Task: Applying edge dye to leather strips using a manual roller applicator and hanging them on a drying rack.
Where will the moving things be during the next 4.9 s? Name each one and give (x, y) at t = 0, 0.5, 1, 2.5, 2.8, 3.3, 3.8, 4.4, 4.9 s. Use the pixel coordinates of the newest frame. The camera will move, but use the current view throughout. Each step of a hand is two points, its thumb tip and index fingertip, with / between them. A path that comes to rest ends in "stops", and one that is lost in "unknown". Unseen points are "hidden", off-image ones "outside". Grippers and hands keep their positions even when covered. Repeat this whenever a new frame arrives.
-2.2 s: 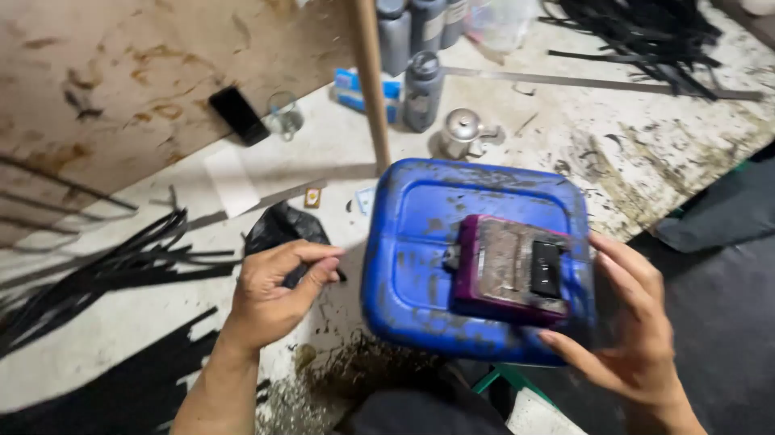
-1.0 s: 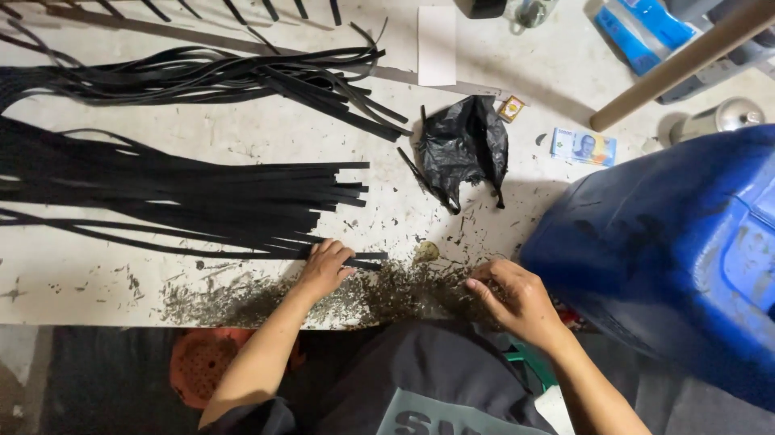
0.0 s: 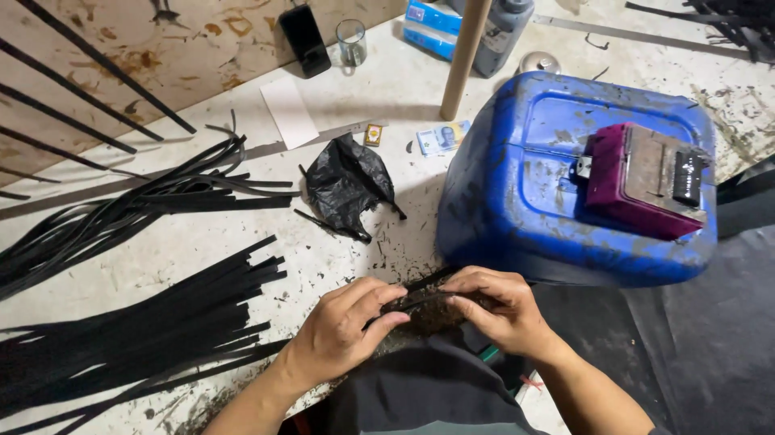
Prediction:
black leather strip: (418, 297) (461, 282) (551, 243) (629, 129) (567, 176) (586, 215) (592, 224) (679, 219) (647, 177)
left hand: (408, 318)/(401, 291) (419, 291)/(429, 273) (508, 244)/(532, 227) (652, 132)/(645, 122) (545, 140)/(551, 132) (589, 227)/(603, 200) (481, 175)/(504, 176) (649, 205)/(661, 205) (490, 127)/(519, 125)
right hand: (448, 300)/(447, 296) (493, 291)/(490, 284) (582, 262)/(584, 239) (568, 240)/(573, 227) (594, 238)/(601, 224) (607, 239)/(612, 219) (674, 275)/(686, 258) (687, 240)/(700, 222) (772, 233)/outside

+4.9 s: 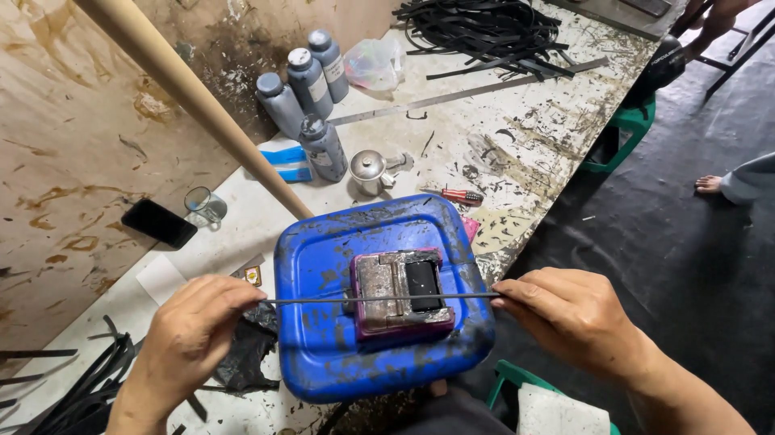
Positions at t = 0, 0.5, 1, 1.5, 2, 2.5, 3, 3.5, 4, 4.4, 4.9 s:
black leather strip: (381, 298) (339, 297) (298, 308) (391, 289) (409, 262) (410, 272) (418, 273) (398, 284) (383, 281) (380, 286) (379, 289)
left hand: (241, 307)/(263, 296) (137, 323)/(164, 311) (80, 335)/(92, 331) (369, 297)/(386, 282) (375, 307)/(366, 249) (357, 288)/(358, 274) (376, 277)/(387, 271) (370, 292)/(372, 282) (355, 290)/(363, 279) (347, 295)/(359, 286) (347, 299)/(359, 290)
right hand: (495, 307)/(498, 289) (500, 290)/(502, 276) (444, 301)/(447, 286) (402, 301)/(402, 282) (466, 270)/(457, 256) (474, 265)/(462, 250) (450, 274)/(452, 264) (427, 277)/(421, 271) (417, 279)/(411, 274) (411, 280)/(409, 278) (409, 282)/(405, 280)

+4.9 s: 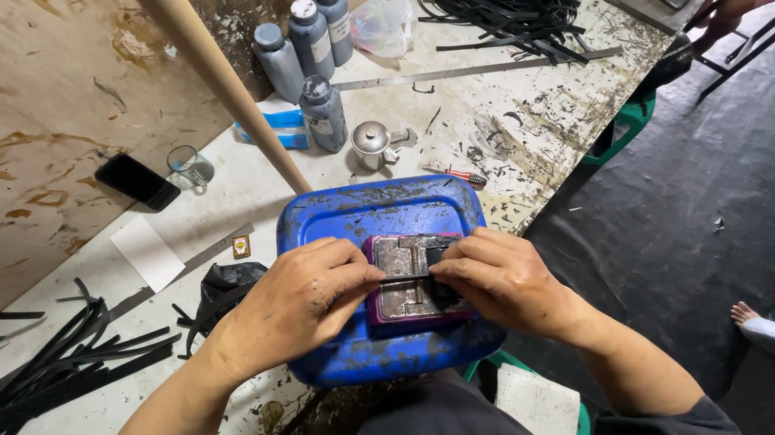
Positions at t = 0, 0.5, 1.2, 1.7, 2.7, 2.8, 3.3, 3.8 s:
black leather strip: (407, 279) (423, 277) (454, 275) (452, 277) (441, 276) (447, 276) (442, 276) (439, 277)
left hand: (372, 288)/(385, 279) (390, 286)/(401, 280) (424, 282)/(430, 279) (421, 283)/(423, 282) (425, 283)/(424, 284) (427, 286)/(428, 283) (423, 285)/(428, 281) (421, 286)/(425, 282)
right hand: (440, 274)/(435, 271) (455, 275)/(452, 272) (481, 280)/(479, 271) (485, 278)/(482, 272) (457, 275)/(457, 273) (466, 276)/(470, 273) (458, 274)/(464, 272) (459, 274)/(460, 272)

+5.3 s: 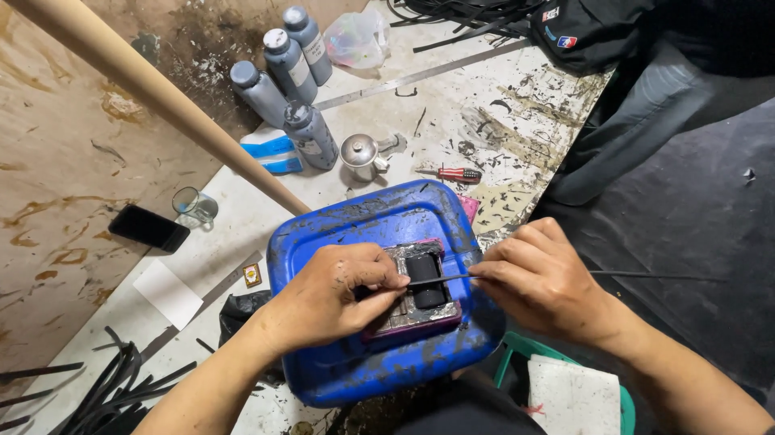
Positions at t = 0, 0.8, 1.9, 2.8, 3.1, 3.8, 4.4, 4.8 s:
black leather strip: (438, 279) (427, 282) (427, 281) (440, 281) (424, 280) (428, 282) (428, 281) (419, 282)
right hand: (473, 279)/(476, 274) (445, 277)/(450, 279) (446, 275)/(454, 279) (482, 279)/(490, 282) (443, 275)/(456, 284) (450, 280)/(465, 285) (459, 276)/(470, 285) (435, 274)/(446, 282)

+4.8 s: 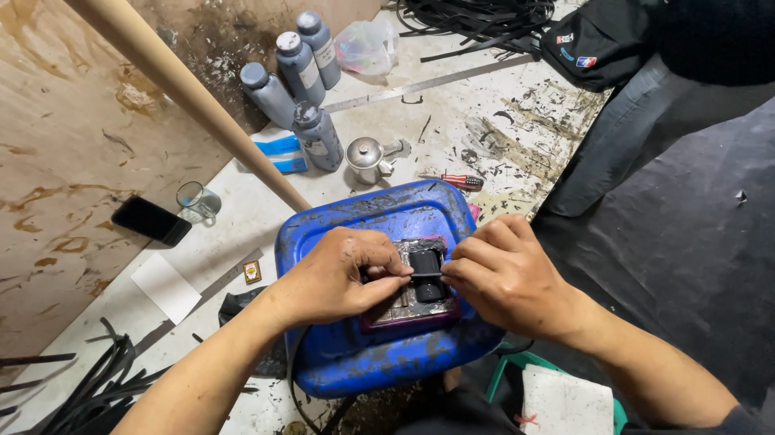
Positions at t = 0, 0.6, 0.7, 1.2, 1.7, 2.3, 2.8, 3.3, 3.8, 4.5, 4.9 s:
black leather strip: (426, 275) (424, 274) (429, 275) (431, 275) (429, 275) (434, 273) (432, 272) (430, 274) (430, 273) (442, 272) (459, 271)
right hand: (443, 267)/(453, 276) (441, 266)/(452, 273) (453, 272)/(464, 279) (451, 272)/(464, 278) (452, 271)/(461, 278) (469, 268)/(477, 275) (461, 269)/(467, 273) (455, 268)/(463, 275) (455, 266)/(463, 272) (474, 268)/(484, 274) (493, 264)/(506, 272)

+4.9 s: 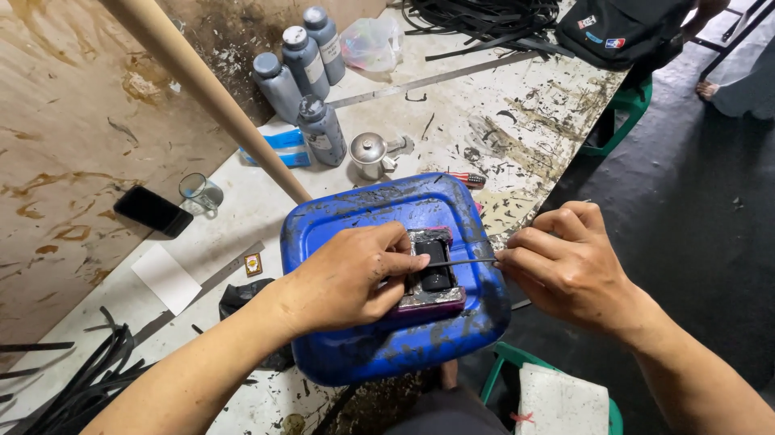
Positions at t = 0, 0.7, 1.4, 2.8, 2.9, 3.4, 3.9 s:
black leather strip: (463, 261) (488, 259) (507, 258) (535, 312) (529, 333) (539, 411) outside
left hand: (401, 280)/(422, 277) (417, 283)/(460, 259) (414, 277)/(473, 255) (499, 352)/(491, 354) (504, 356)/(498, 355) (495, 415)/outside outside
right hand: (496, 254)/(508, 263) (524, 255)/(532, 256) (544, 252)/(556, 258) (594, 329)/(596, 328) (592, 346)/(596, 349) (585, 428)/(592, 431) outside

